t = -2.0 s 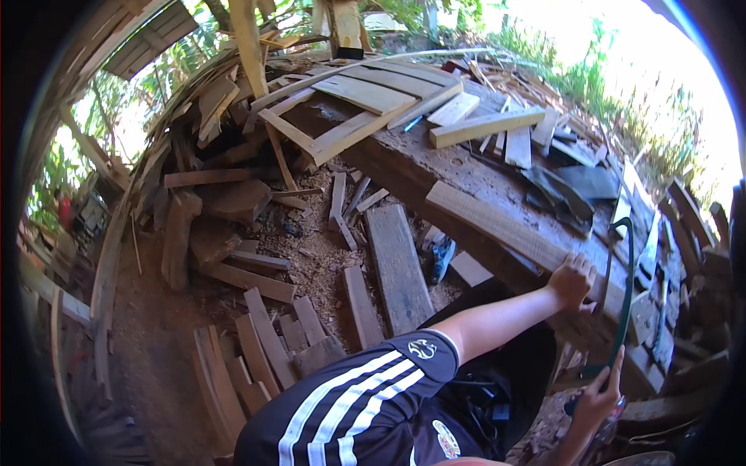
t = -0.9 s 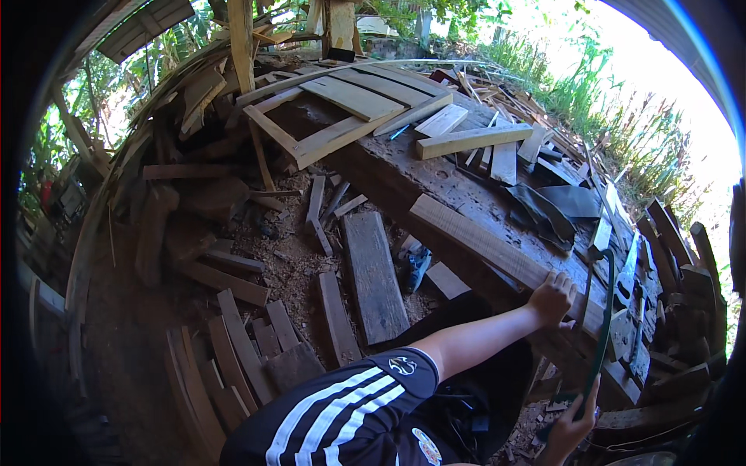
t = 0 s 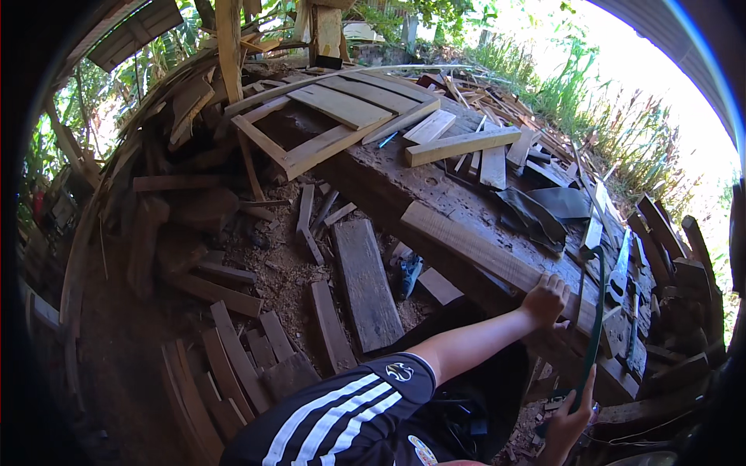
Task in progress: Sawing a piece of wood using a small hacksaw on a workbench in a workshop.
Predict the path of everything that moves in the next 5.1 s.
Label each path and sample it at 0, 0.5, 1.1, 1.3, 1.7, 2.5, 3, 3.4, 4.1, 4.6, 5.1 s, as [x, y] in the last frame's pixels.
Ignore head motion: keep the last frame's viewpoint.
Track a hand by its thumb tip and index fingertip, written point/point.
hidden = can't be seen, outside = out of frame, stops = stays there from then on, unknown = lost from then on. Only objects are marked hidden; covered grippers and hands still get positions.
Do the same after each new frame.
green hacksaw: [597, 327] [594, 347] [597, 302] [597, 342] [599, 310] [593, 339] [597, 315] [598, 330] [600, 317] [596, 347] [599, 347]
right hand: [574, 397]/[596, 365] [574, 410]/[593, 384] [580, 364]/[594, 340] [576, 407]/[594, 382] [585, 365]/[599, 341] [565, 400]/[589, 372] [576, 374]/[595, 347] [578, 387]/[598, 362] [577, 373]/[597, 350] [567, 410]/[591, 385] [568, 415]/[592, 389]

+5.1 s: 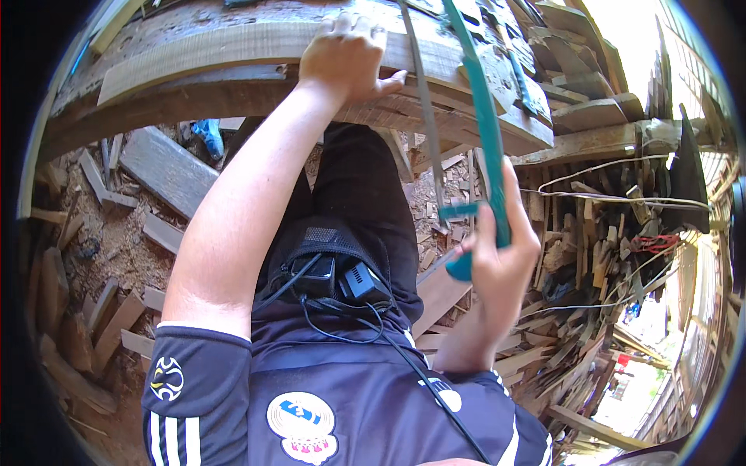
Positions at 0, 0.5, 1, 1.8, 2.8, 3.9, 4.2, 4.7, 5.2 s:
green hacksaw: [480, 93] [456, 48] [452, 29] [462, 59] [452, 47] [489, 99] [468, 61] [450, 35] [450, 32]
right hand: [482, 206]/[500, 158] [463, 140]/[476, 94] [458, 117]/[471, 73] [460, 120]/[474, 80] [455, 129]/[471, 85] [493, 191]/[505, 140] [480, 144]/[488, 91] [453, 88]/[459, 51] [456, 97]/[466, 59]

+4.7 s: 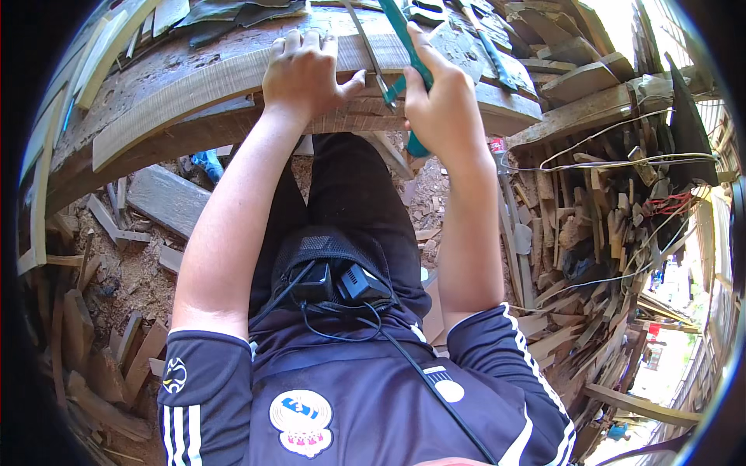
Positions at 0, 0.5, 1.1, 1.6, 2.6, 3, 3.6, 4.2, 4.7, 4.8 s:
green hacksaw: [399, 26] [401, 23] [402, 23] [430, 59] [454, 96] [426, 46] [399, 16] [418, 35] [402, 26] [407, 28]
right hand: [413, 78]/[413, 40] [420, 86]/[423, 46] [418, 87]/[423, 46] [444, 141]/[454, 92] [480, 191]/[485, 130] [448, 114]/[446, 67] [436, 73]/[428, 29] [440, 94]/[437, 51] [422, 70]/[426, 32] [426, 76]/[427, 36]

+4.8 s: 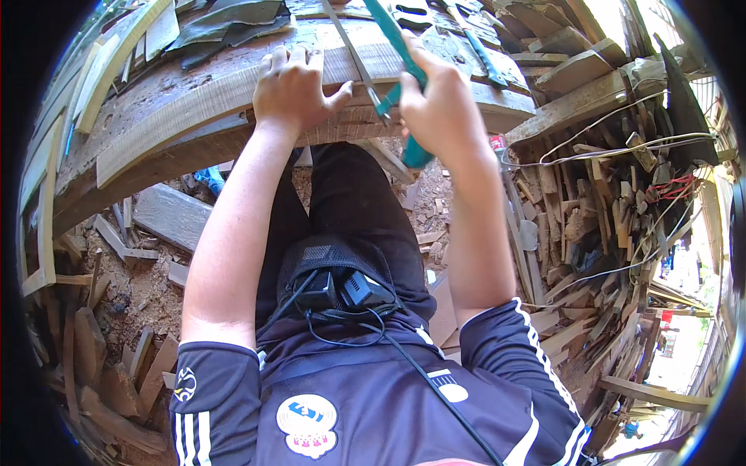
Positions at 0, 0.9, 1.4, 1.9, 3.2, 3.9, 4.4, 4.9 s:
green hacksaw: [390, 35] [398, 53] [407, 54] [386, 20] [371, 12] [398, 21] stops
left hand: [342, 83]/[311, 50] [346, 83]/[313, 50] [346, 80]/[316, 50] [372, 89]/[334, 54] [373, 87]/[341, 48] stops
right hand: [413, 80]/[411, 40] [421, 107]/[424, 62] [430, 119]/[432, 73] [420, 92]/[419, 57] [396, 128]/[419, 72] [413, 135]/[428, 109] [431, 139]/[443, 127] [428, 132]/[433, 125]

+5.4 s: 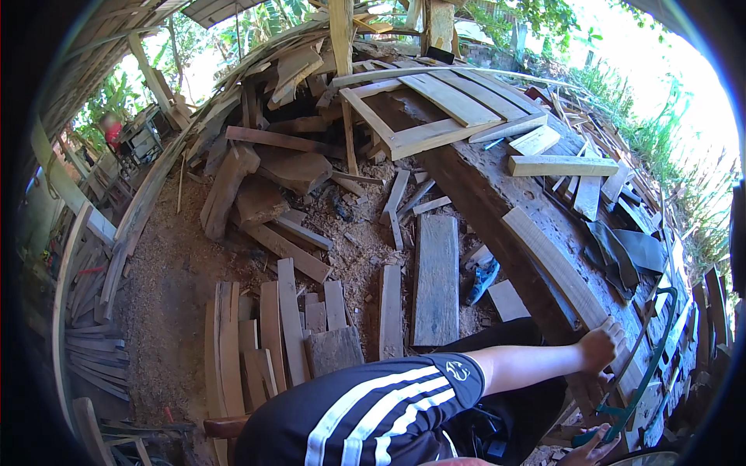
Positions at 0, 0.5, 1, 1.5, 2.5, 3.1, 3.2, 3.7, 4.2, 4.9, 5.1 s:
green hacksaw: [654, 361] [652, 362] [652, 366] [660, 360] [647, 372] [642, 367] [642, 367] [637, 374] stops
left hand: [604, 380]/[619, 341] [606, 379]/[617, 340] [603, 381]/[617, 343] [604, 383]/[621, 339] [603, 377]/[615, 340] [600, 370]/[615, 334] stops
right hand: [594, 429]/[600, 425] [598, 439]/[604, 435] [590, 430]/[597, 425] [587, 407]/[590, 404] [555, 445]/[558, 447] [553, 437]/[555, 439] stops

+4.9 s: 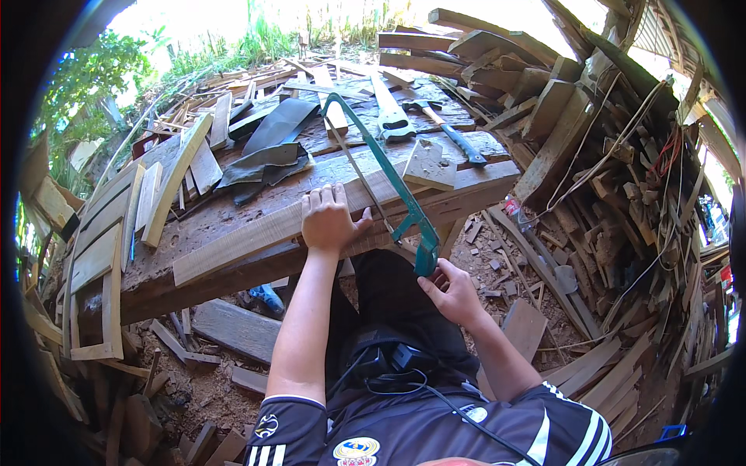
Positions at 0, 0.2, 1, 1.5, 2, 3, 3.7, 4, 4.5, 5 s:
green hacksaw: [388, 168] [389, 168] [389, 168] [389, 169] [389, 170] [377, 155] [418, 199] [377, 159] [390, 181] [402, 207]
left hand: [364, 212]/[336, 186] [364, 212]/[336, 186] [364, 211]/[335, 185] [363, 211]/[335, 185] [363, 212]/[335, 185] [364, 209]/[336, 184] [365, 203]/[337, 178] [364, 208]/[336, 183] [367, 204]/[338, 180] [347, 205]/[324, 181]
right hand: [421, 282]/[425, 274] [419, 281]/[427, 276] [420, 281]/[425, 272] [418, 279]/[427, 276] [413, 242]/[423, 227] [407, 206]/[406, 179] [450, 272]/[454, 244] [404, 207]/[403, 182] [412, 234]/[417, 206] [424, 279]/[437, 248]

